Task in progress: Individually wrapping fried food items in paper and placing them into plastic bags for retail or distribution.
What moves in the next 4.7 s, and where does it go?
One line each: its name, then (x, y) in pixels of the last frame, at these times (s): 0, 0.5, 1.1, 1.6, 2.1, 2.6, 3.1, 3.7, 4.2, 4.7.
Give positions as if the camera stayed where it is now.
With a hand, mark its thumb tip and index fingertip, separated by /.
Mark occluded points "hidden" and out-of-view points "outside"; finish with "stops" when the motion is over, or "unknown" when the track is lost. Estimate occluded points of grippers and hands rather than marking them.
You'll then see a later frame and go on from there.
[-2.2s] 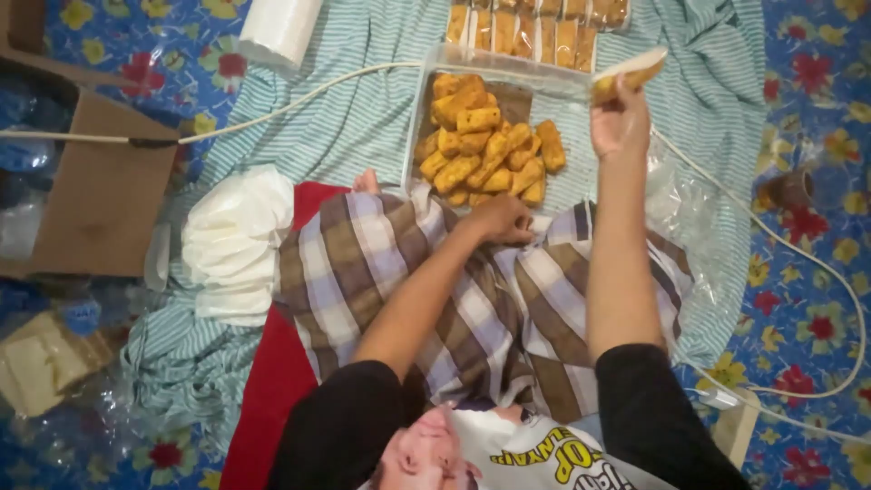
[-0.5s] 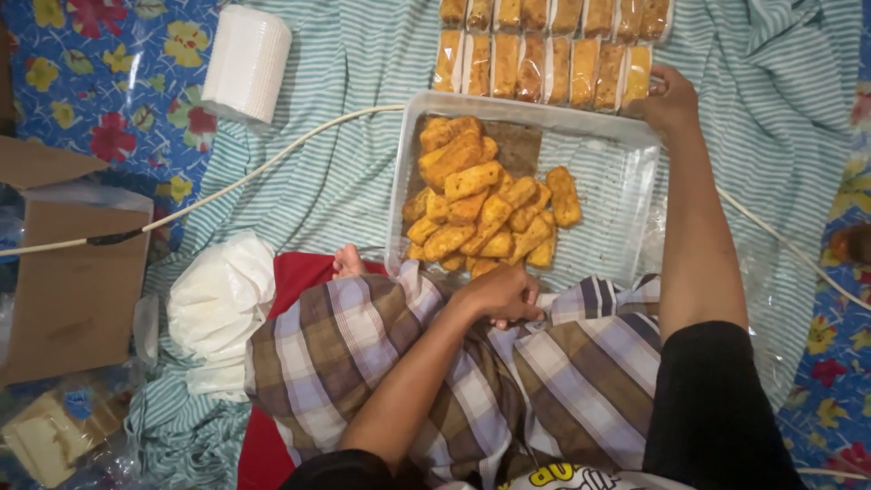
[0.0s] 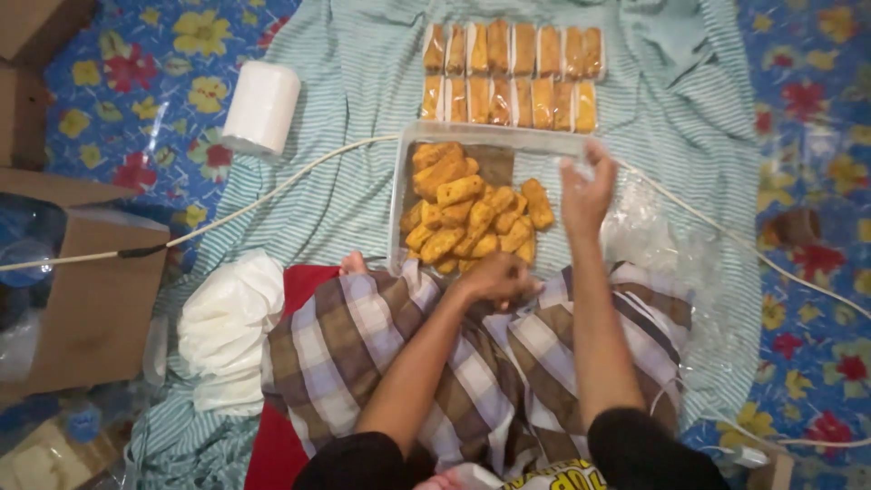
left hand: (533, 293)/(520, 293) (458, 236)/(497, 211) (451, 231)/(500, 217) (442, 227)/(487, 218) (420, 207)/(467, 191) (444, 235)/(504, 230) (428, 219)/(478, 201) (455, 238)/(518, 255) (477, 232)/(473, 205) (480, 231)/(469, 201)
right hand: (565, 159)/(590, 144) (457, 252)/(479, 218) (503, 218)/(522, 191) (462, 203)/(477, 174) (443, 248)/(465, 223) (488, 189)/(508, 165) (449, 263)/(468, 237) (500, 237)/(559, 187) (540, 245)/(580, 217) (537, 246)/(579, 220)

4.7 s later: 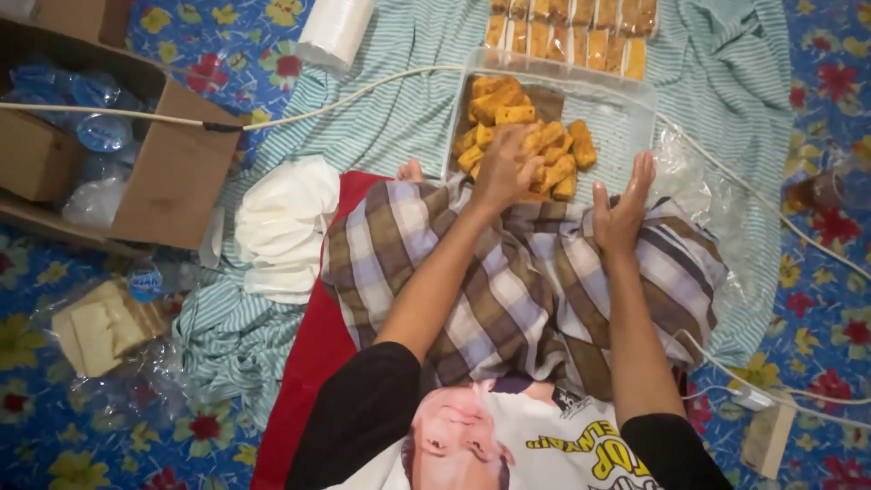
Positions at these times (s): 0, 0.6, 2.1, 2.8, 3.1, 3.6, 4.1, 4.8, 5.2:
white oval paper liner: hidden hidden hidden hidden hidden hidden (280, 202) (276, 193) (363, 106)
white oval paper liner: hidden hidden hidden hidden hidden hidden hidden (273, 194) (354, 109)
left hand: (544, 155)/(537, 123) (503, 100)/(500, 111) (485, 147)/(473, 147) (471, 148)/(475, 124) (479, 143)/(480, 121) (389, 123)/(391, 117) (301, 202)/(273, 190) (269, 189)/(241, 169) (353, 122)/(322, 85)
right hand: (593, 182)/(639, 154) (524, 277)/(501, 283) (513, 269)/(497, 273) (507, 269)/(493, 274) stops

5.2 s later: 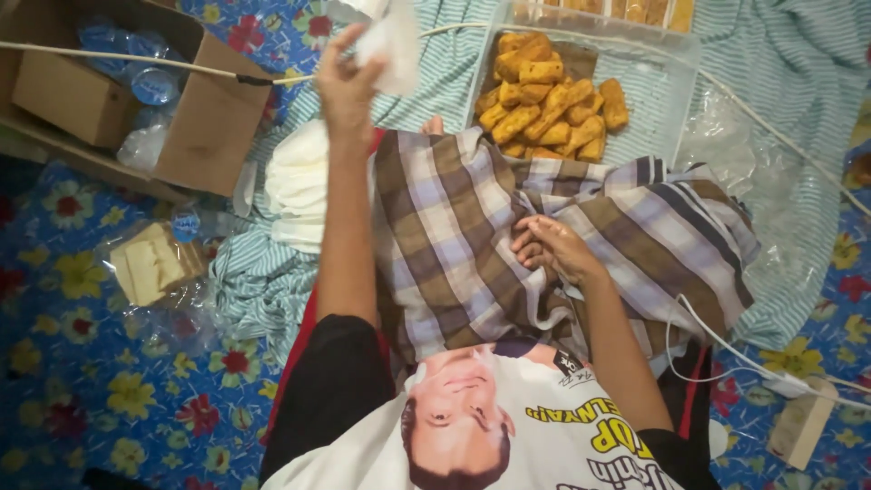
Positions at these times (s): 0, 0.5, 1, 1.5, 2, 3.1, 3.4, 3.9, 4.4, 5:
white oval paper liner: (395, 48) (595, 133) (586, 146) (584, 156) (586, 161) (597, 154) (596, 153) stops
white oval paper liner: (384, 48) (567, 133) (568, 144) (566, 155) (564, 163) (507, 90) (474, 91) (459, 99) stops
left hand: (385, 64)/(355, 25) (562, 132)/(556, 99) (569, 148)/(565, 124) (565, 158)/(565, 134) (567, 164)/(567, 142) (482, 100)/(477, 101) (473, 102)/(458, 100) (508, 112)/(500, 110) (572, 171)/(561, 137) (558, 155)/(555, 147)
right hand: (534, 225)/(520, 227) (614, 158)/(611, 146) (596, 162)/(607, 157) (603, 158)/(608, 155) (602, 162)/(609, 162) (618, 165)/(621, 165) (617, 165)/(618, 165) (618, 165)/(620, 165) (612, 165)/(615, 167) (617, 159)/(614, 159)

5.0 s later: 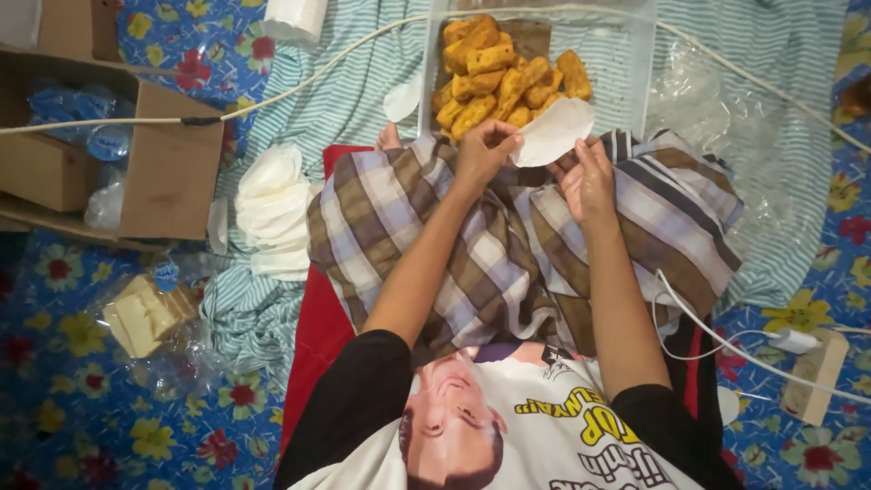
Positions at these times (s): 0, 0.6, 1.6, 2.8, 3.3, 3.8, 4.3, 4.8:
white oval paper liner: (553, 132) (566, 147) (572, 142) (476, 64) (481, 64) (486, 64) (493, 65) (527, 101)
golden fried food piece: (547, 106) (547, 106) (547, 106) (547, 106) (547, 106) (540, 97) (546, 96) (535, 122)
left hand: (520, 138)/(516, 129) (530, 141)/(526, 137) (482, 65)/(486, 64) (466, 79)/(461, 62) (470, 77)/(467, 62) (471, 75)/(470, 57) (475, 74)/(477, 56) (523, 105)/(531, 94)
right hand: (582, 137)/(580, 136) (584, 136)/(572, 127) (595, 133)/(572, 121) (536, 94)/(543, 74) (533, 98)/(535, 82) (536, 92)/(537, 83) (567, 88)/(577, 68) (544, 103)/(552, 75)

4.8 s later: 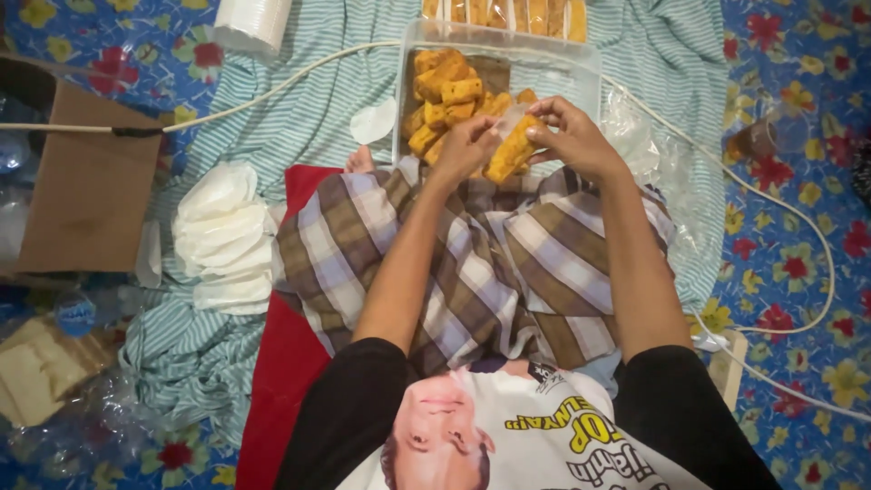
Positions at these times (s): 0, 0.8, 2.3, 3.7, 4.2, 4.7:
white oval paper liner: (506, 131) (506, 125) (522, 143) (501, 121) (507, 122) (510, 130)
golden fried food piece: (513, 148) (512, 141) (514, 151) (496, 128) (501, 127) (504, 136)
left hand: (499, 135)/(505, 126) (499, 138)/(506, 129) (511, 177)/(508, 141) (490, 147)/(489, 124) (501, 150)/(494, 128) (516, 164)/(506, 153)
right hand: (528, 131)/(531, 110) (539, 111)/(540, 91) (569, 146)/(517, 140) (563, 154)/(528, 145) (575, 145)/(580, 131) (612, 162)/(624, 155)

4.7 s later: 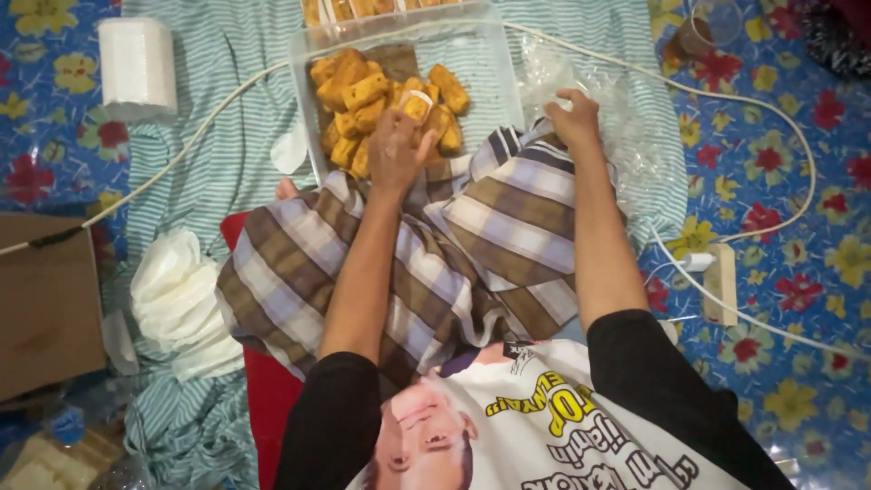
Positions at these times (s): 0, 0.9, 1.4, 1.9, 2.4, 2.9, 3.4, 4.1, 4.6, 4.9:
white oval paper liner: (415, 106) (405, 111) (405, 111) (407, 110) (403, 107) (402, 107) (400, 99) (392, 101) stops
golden fried food piece: (412, 113) (404, 117) (402, 117) (404, 116) (400, 113) (400, 114) (398, 106) stops
clear plastic bag: hidden hidden hidden hidden hidden (599, 99) (656, 44) (429, 92) (421, 98) (400, 84)
clear plastic bag: hidden hidden hidden hidden hidden (602, 99) (660, 44) (512, 81) (495, 116) (562, 62)
left hand: (433, 137)/(419, 130) (420, 150)/(415, 150) (423, 150)/(415, 154) (427, 153)/(418, 154) (424, 154)/(416, 155) (424, 156)/(415, 156) (419, 146)/(414, 144) (402, 103)/(416, 101) (392, 100)/(393, 100) (370, 97)/(371, 94)
right hand: (547, 103)/(558, 92) (541, 108)/(550, 104) (546, 101)/(557, 101) (549, 96)/(557, 95) (583, 114)/(591, 104) (586, 120)/(599, 105) (631, 76)/(649, 47) (513, 95)/(515, 69) (487, 120)/(487, 95) (580, 64)/(586, 50)

